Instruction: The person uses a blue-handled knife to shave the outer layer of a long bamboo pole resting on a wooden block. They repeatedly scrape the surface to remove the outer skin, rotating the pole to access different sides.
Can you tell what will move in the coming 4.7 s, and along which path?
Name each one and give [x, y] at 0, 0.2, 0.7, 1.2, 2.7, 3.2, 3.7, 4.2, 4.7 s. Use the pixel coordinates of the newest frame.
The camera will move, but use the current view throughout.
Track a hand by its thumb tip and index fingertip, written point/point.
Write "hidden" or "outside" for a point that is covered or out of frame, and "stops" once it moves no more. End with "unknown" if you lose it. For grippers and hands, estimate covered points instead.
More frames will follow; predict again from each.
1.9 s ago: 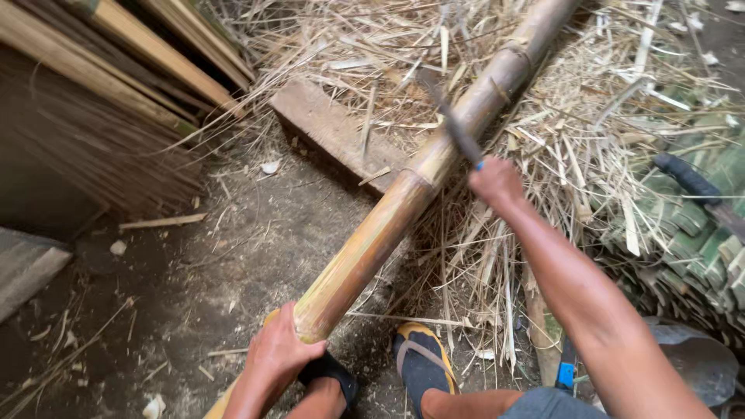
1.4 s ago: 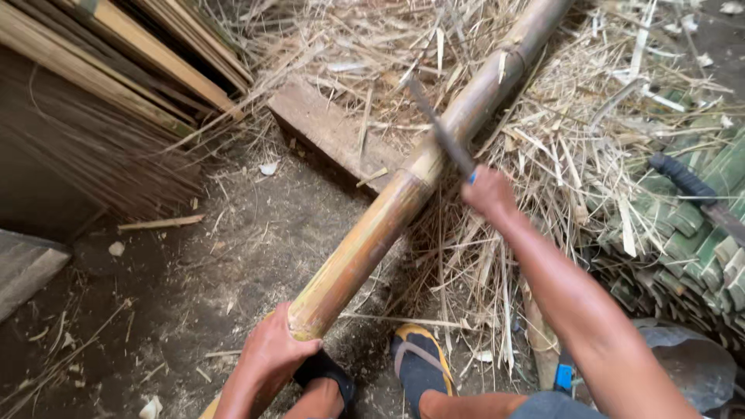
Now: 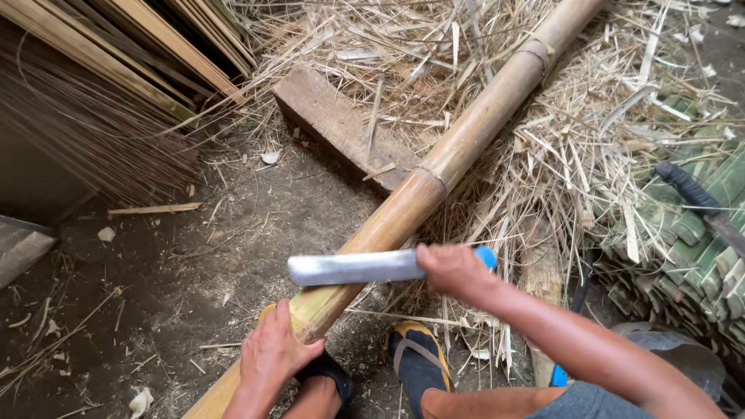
long bamboo pole: [410, 203] [409, 201] [406, 200] [404, 195] [393, 203] [396, 205] [404, 197] [416, 199] [392, 203]
blue-handled knife: [390, 265] [471, 134] [487, 128] [457, 138] [412, 187] [416, 180] [443, 165] [511, 137] [405, 194]
left hand: [321, 340]/[287, 303] [319, 341]/[284, 303] [316, 343]/[283, 301] [313, 330]/[282, 294] [310, 335]/[274, 305] [313, 330]/[277, 296] [315, 321]/[297, 287] [318, 320]/[308, 295] [316, 326]/[282, 281]
right hand: [436, 266]/[432, 262] [487, 173]/[494, 177] [495, 169]/[499, 178] [480, 181]/[483, 182] [451, 210]/[451, 206] [448, 215]/[449, 206] [476, 200]/[479, 197] [523, 172]/[530, 172] [447, 217]/[447, 214]

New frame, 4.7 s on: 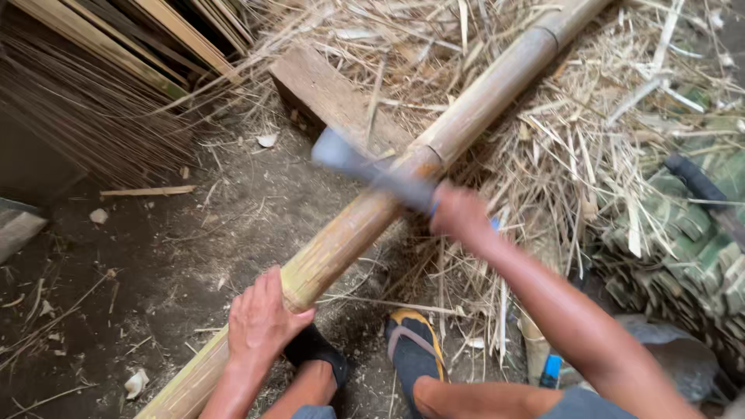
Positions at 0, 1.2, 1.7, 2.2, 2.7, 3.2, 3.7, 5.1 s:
long bamboo pole: [390, 196] [403, 189] [403, 204] [412, 190] [417, 189] [414, 187] [247, 280] [377, 194]
blue-handled knife: [404, 186] [452, 162] [416, 177] [469, 147] [488, 132] [561, 113] [464, 143] [372, 235]
left hand: [311, 318]/[277, 272] [319, 319]/[287, 274] [323, 317]/[291, 283] [326, 322]/[293, 279] [330, 328]/[295, 281] [334, 333]/[293, 283] [328, 247]/[292, 202] [299, 297]/[274, 248]
right hand: [445, 211]/[446, 208] [479, 207]/[483, 202] [453, 210]/[454, 208] [491, 183]/[494, 184] [514, 170]/[519, 174] [564, 138]/[585, 133] [475, 178]/[488, 190] [416, 232]/[419, 225]

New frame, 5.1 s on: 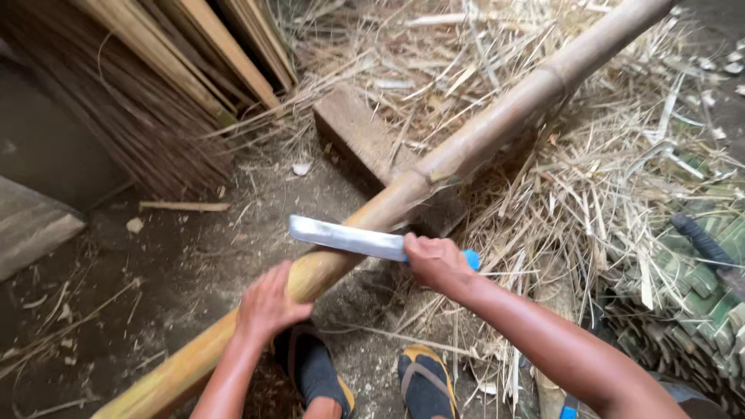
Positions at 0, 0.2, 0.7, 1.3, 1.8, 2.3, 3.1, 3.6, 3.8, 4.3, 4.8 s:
long bamboo pole: [390, 205] [383, 207] [372, 215] [376, 201] [365, 200] [376, 198] [390, 187] [379, 201] [355, 213] [364, 207] [372, 205]
blue-handled knife: [382, 244] [416, 175] [392, 191] [373, 240] [413, 173] [374, 230] [387, 215] [422, 174] [392, 196] [423, 167] [490, 152]
left hand: [307, 300]/[286, 251] [298, 313]/[273, 263] [298, 307]/[271, 258] [295, 296]/[268, 253] [292, 302]/[264, 259] [290, 302]/[267, 264] [292, 299]/[266, 261] [295, 302]/[266, 261] [294, 298]/[265, 258] [293, 304]/[266, 266] [274, 323]/[243, 270]
right hand: [425, 244]/[428, 238] [444, 214]/[449, 214] [420, 226]/[426, 223] [412, 247]/[412, 237] [449, 193]/[453, 192] [407, 240]/[411, 236] [426, 232]/[425, 227] [454, 209]/[460, 201] [437, 212]/[433, 206] [461, 193]/[463, 188] [495, 161]/[492, 166]

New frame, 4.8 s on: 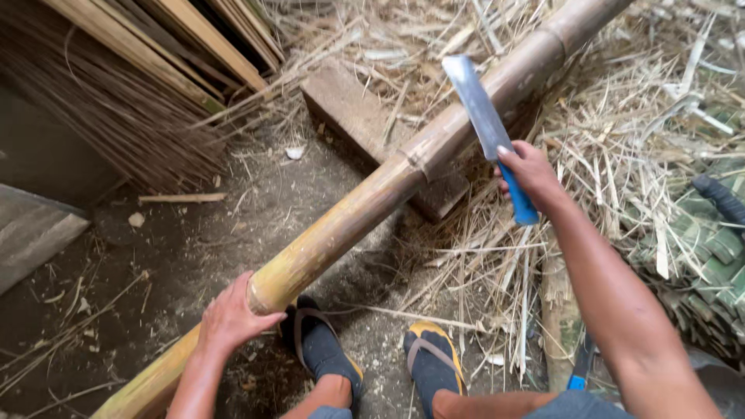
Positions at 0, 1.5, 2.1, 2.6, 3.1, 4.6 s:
long bamboo pole: [375, 200] [374, 212] [356, 219] [369, 210] [359, 213] [366, 206]
blue-handled knife: [494, 140] [457, 161] [408, 218] [444, 197] [436, 200] [459, 179]
right hand: [499, 149]/[496, 154] [461, 168]/[464, 173] [416, 228]/[424, 233] [449, 206]/[458, 213] [428, 224]/[437, 231] [452, 196]/[456, 205]

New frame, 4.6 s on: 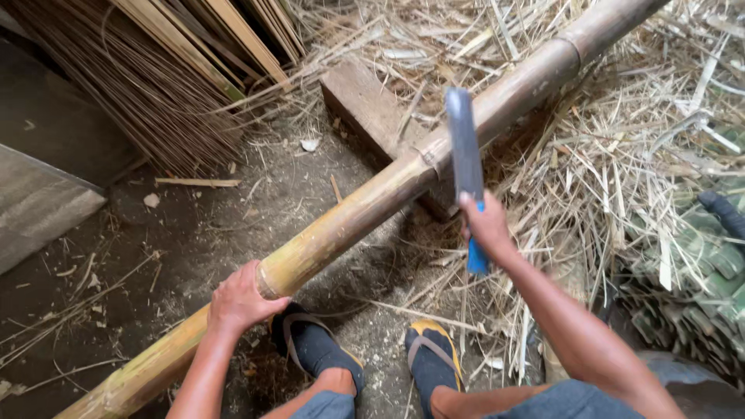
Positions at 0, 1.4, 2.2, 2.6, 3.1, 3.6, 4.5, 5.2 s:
long bamboo pole: [375, 201] [403, 199] [404, 205] [408, 197] [408, 192] [420, 190] [426, 200] [423, 207]
blue-handled knife: [469, 180] [390, 232] [439, 173] [562, 129] [479, 138] [480, 146] [518, 128] [417, 198]
left hand: [285, 301]/[256, 260] [308, 300]/[279, 264] [307, 304]/[280, 267] [300, 305]/[273, 267] [316, 304]/[278, 270] [318, 310]/[296, 263] [323, 313]/[301, 268] [316, 319]/[296, 269]
right hand: [462, 197]/[465, 206] [427, 244]/[431, 241] [468, 214]/[472, 209] [550, 167]/[554, 177] [497, 185]/[503, 179] [486, 189]/[495, 190] [516, 170]/[525, 171] [451, 231]/[455, 231]

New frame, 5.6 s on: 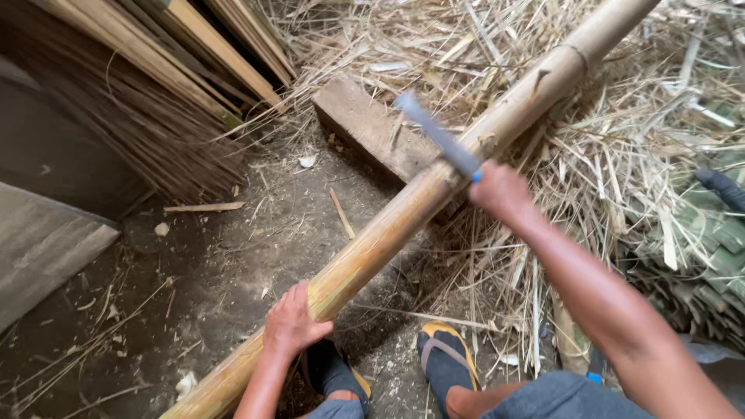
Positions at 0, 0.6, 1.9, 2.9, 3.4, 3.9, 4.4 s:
long bamboo pole: [413, 205] [415, 213] [434, 206] [391, 223] [393, 223] [400, 221] [420, 214]
blue-handled knife: [455, 152] [446, 197] [400, 269] [397, 262] [394, 267] [413, 257] [564, 223]
left hand: [329, 324]/[305, 279] [327, 327]/[307, 283] [338, 312]/[307, 274] [333, 304]/[310, 276] stops
right hand: [482, 194]/[486, 194] [480, 230]/[481, 227] [441, 261]/[439, 253] [440, 259]/[439, 258] [441, 250]/[440, 250] [460, 249]/[459, 244] [547, 241]/[551, 255]

